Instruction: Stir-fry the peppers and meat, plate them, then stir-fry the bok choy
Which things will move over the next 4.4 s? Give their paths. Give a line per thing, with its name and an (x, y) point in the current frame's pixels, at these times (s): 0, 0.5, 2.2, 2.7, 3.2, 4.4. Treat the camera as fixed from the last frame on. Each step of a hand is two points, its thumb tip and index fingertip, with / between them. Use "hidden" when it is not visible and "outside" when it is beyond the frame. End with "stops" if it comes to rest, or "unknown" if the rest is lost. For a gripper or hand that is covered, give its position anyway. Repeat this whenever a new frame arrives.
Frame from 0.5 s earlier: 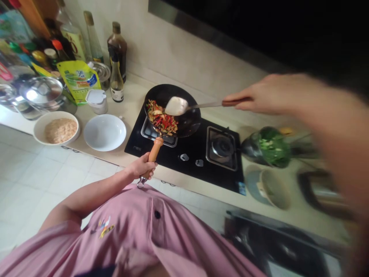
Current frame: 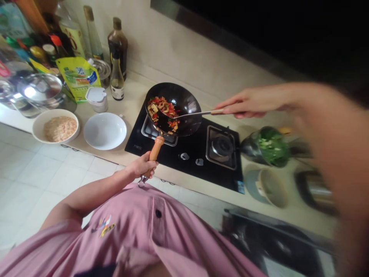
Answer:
metal spatula with wooden handle: (194, 110) (183, 115) (181, 133) stops
glass jar of dark chili paste: hidden hidden outside (15, 106) outside (25, 114)
white slotted plastic spoon: hidden hidden hidden (28, 103) (7, 99) (36, 123)
left hand: (160, 164)/(155, 158) (160, 164)/(155, 158) (38, 134)/(16, 136) (37, 114)/(2, 100) (20, 109)/outside (60, 137)/(38, 101)

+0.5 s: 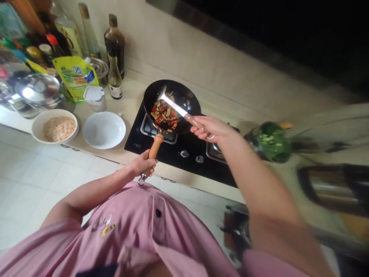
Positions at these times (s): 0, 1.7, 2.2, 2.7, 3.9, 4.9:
metal spatula with wooden handle: (182, 112) (182, 130) stops
glass jar of dark chili paste: hidden outside (15, 107) outside (22, 114) (65, 118)
white slotted plastic spoon: hidden hidden (28, 105) (6, 100) (34, 123) (72, 121)
left hand: (160, 161)/(155, 156) (37, 134)/(16, 137) (36, 115)/(2, 102) (19, 110)/outside (59, 137)/(35, 102) (88, 142)/(73, 104)

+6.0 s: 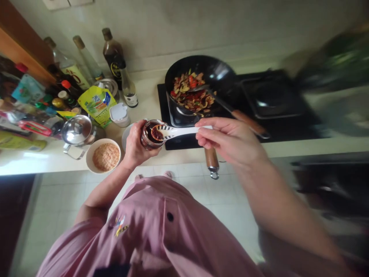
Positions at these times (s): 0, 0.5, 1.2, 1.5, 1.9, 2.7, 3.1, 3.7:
glass jar of dark chili paste: (153, 134) (169, 126) (172, 120) (177, 118) (217, 120) (218, 119) (194, 120) (183, 131)
white slotted plastic spoon: (182, 131) (207, 64) (228, 77) (241, 85) (204, 125) (226, 122) (255, 58) (198, 75)
left hand: (161, 147)/(149, 123) (172, 142)/(160, 117) (174, 135)/(159, 114) (176, 134)/(161, 110) (199, 144)/(182, 111) (198, 139)/(188, 111) (186, 139)/(170, 115) (179, 145)/(160, 124)
right hand: (195, 129)/(196, 128) (217, 67)/(209, 66) unknown

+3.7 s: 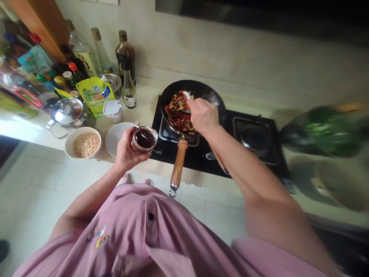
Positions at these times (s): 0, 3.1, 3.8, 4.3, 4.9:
metal spatula with wooden handle: (214, 150) (234, 106) (229, 122) (234, 122) (239, 121)
glass jar of dark chili paste: (144, 140) (23, 125) hidden hidden hidden
left hand: (149, 152)/(137, 128) (186, 169)/(176, 165) (188, 166)/(179, 162) stops
right hand: (191, 105)/(187, 104) (268, 112)/(258, 107) (283, 46)/(278, 58) unknown

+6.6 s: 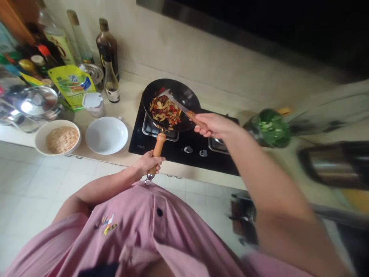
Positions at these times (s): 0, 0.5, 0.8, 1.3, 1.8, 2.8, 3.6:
black wok with wooden handle: (171, 105) (170, 108) (160, 119) (157, 120) (163, 115) (172, 105) (171, 106)
metal spatula with wooden handle: (184, 110) (180, 130) (180, 130) (180, 130) (181, 132) (199, 106) (212, 104)
right hand: (193, 120)/(189, 123) (192, 150)/(195, 149) (189, 155)/(191, 155) (188, 154)/(194, 157) (200, 139)/(191, 148) (208, 110)/(208, 109) (236, 103)/(232, 94)

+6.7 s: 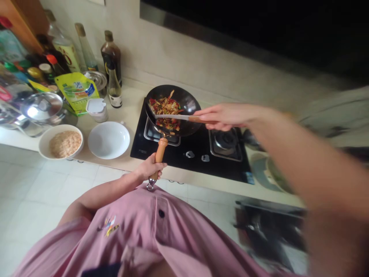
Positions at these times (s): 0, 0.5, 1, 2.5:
metal spatula with wooden handle: (195, 125) (196, 130) (208, 126) (193, 110)

